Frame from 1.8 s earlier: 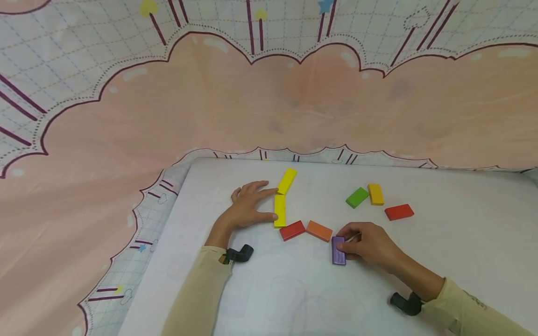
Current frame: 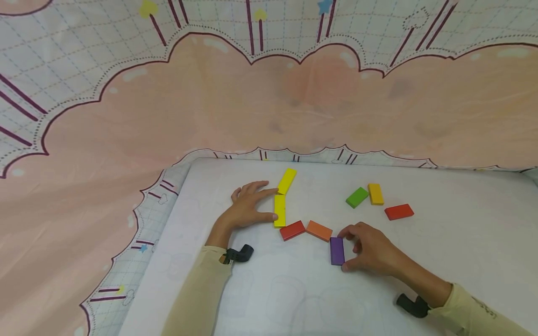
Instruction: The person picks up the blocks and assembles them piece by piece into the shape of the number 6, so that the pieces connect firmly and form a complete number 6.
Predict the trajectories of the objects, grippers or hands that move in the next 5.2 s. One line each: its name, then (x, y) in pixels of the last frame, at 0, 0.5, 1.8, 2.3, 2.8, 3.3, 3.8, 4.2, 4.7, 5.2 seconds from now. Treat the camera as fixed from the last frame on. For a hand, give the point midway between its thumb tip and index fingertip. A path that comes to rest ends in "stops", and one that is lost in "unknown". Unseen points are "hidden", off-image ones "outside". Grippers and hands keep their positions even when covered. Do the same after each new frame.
red block: (399, 212) (399, 212) (399, 212) (399, 211) (401, 212) (399, 217) (383, 222) (370, 231) (358, 240) (348, 250)
right hand: (334, 253) (333, 253) (372, 215) (397, 207) (396, 212) (387, 211) (371, 222) (363, 230) (353, 237) (347, 251)

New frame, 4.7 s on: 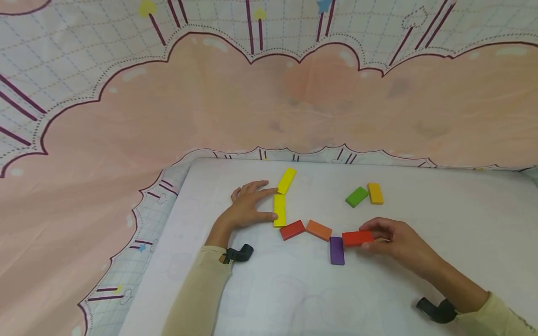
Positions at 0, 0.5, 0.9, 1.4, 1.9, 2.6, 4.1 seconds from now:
red block: (358, 239) (347, 249) (339, 263) (331, 270) (326, 275) stops
right hand: (353, 237) (346, 250) (340, 262) (332, 271) (326, 276) (322, 274) (322, 273)

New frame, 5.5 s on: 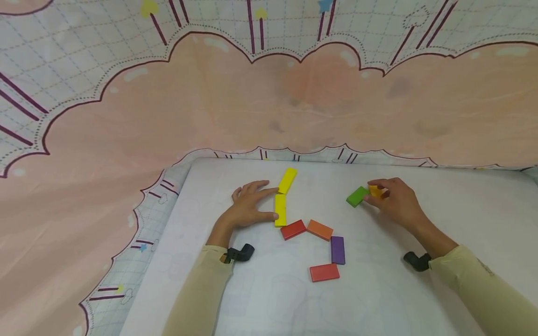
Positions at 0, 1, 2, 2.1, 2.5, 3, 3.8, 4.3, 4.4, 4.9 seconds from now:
golden yellow block: (376, 192) (379, 194) (365, 208) (362, 210) (351, 217) (333, 226) (303, 254) (295, 260) (293, 262) (292, 267)
right hand: (360, 192) (368, 190) (355, 202) (352, 204) (340, 211) (322, 219) (292, 246) (284, 254) (284, 256) (284, 260)

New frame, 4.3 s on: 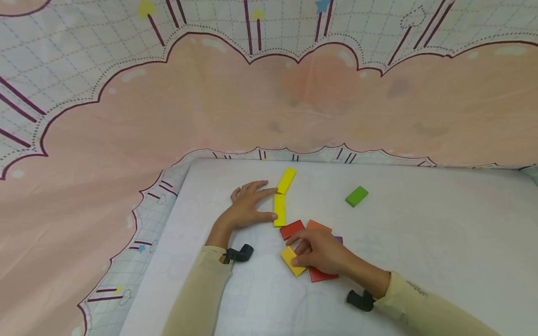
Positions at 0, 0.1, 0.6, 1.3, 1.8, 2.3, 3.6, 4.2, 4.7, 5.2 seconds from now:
green block: (356, 196) (356, 196) (356, 196) (356, 196) (356, 196) (356, 196) (356, 196) (357, 196) (355, 196) (342, 199)
right hand: (283, 254) (282, 257) (283, 260) (285, 261) (285, 262) (285, 262) (344, 195) (358, 191) (349, 194) (336, 195)

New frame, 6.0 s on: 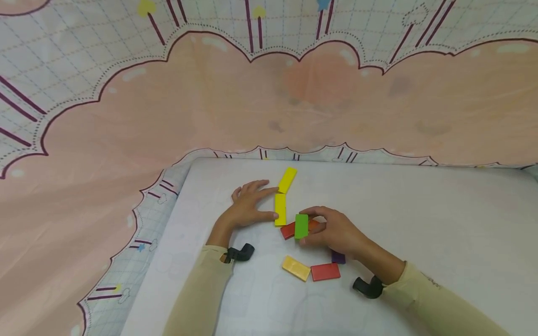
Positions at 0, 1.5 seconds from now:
green block: (301, 227) (276, 246)
right hand: (293, 228) (269, 244)

